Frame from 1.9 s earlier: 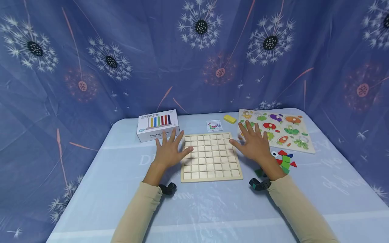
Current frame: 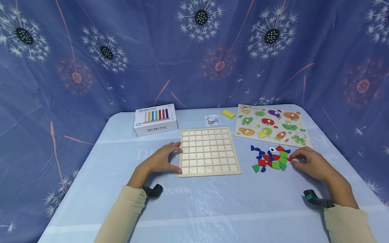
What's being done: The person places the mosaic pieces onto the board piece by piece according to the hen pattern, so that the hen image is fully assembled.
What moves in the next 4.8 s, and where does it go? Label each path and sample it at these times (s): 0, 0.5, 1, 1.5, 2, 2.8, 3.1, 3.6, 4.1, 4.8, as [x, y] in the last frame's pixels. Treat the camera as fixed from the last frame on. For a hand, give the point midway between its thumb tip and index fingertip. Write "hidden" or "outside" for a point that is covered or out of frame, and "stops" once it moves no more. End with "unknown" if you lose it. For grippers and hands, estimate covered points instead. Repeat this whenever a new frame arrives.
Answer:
red triangle mosaic piece: [290, 159] [290, 158] [287, 153] [254, 140] [212, 132] [185, 142] stops
right hand: [294, 162] [294, 161] [291, 156] [256, 143] [214, 134] [185, 144] [186, 145] [187, 146] [187, 145] [189, 142]

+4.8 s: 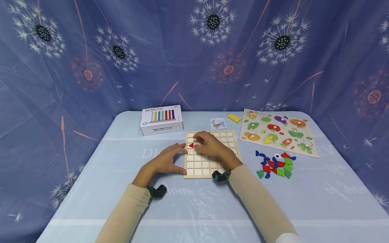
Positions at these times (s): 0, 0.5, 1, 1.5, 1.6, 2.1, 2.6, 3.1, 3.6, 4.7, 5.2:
red quarter-circle mosaic piece: [285, 155] [285, 155] [285, 155] [284, 154] [284, 154] [286, 157] [286, 156] [285, 156] [284, 155] [259, 142] [225, 136]
right hand: [194, 143] [233, 147] [288, 153] [288, 156] [287, 155] [287, 157] [287, 156] [287, 155] [288, 156] [263, 143] [228, 138]

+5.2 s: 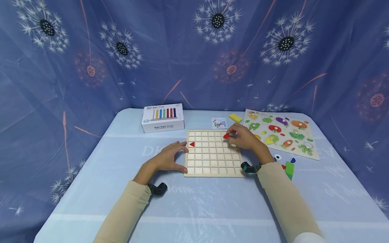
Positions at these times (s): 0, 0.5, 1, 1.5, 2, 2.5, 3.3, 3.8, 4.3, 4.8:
red quarter-circle mosaic piece: [226, 136] [199, 137] stops
white eye mosaic piece with black dot: [278, 157] [278, 157] [278, 157] [278, 157] [278, 157] [277, 156] [277, 155] [276, 155] [276, 154] [267, 144]
right hand: [230, 137] [201, 138] [200, 139] [200, 139] [200, 137] [231, 143] [279, 157] [279, 157] [279, 156] [269, 146]

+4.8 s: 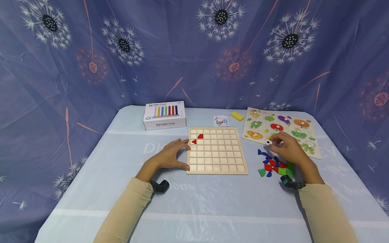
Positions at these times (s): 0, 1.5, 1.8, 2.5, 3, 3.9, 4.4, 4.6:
white eye mosaic piece with black dot: [269, 142] [201, 141] stops
right hand: [271, 145] [202, 143] [202, 143] [202, 143] [205, 143] [274, 163] [294, 167] [296, 165]

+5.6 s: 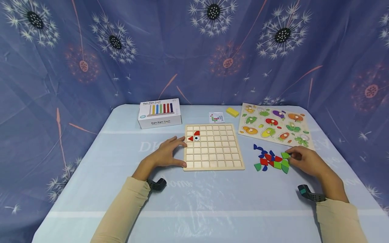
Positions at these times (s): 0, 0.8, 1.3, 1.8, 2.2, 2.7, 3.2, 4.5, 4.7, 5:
light green square mosaic piece: [286, 155] [284, 154] [284, 153] [278, 149] [257, 137] [224, 131] [202, 139] [198, 144] stops
right hand: [290, 158] [289, 157] [289, 157] [281, 152] [261, 139] [227, 132] [204, 141] [200, 146] stops

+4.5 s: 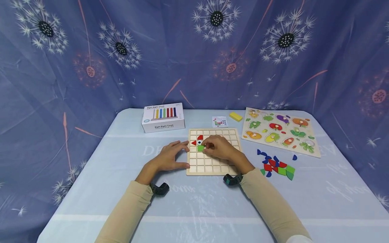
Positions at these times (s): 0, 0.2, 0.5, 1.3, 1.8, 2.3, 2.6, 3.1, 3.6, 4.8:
right hand: [203, 150] [203, 150] [203, 149] [203, 149] [203, 150] [203, 149] [208, 149] [254, 154] [292, 169] [292, 171]

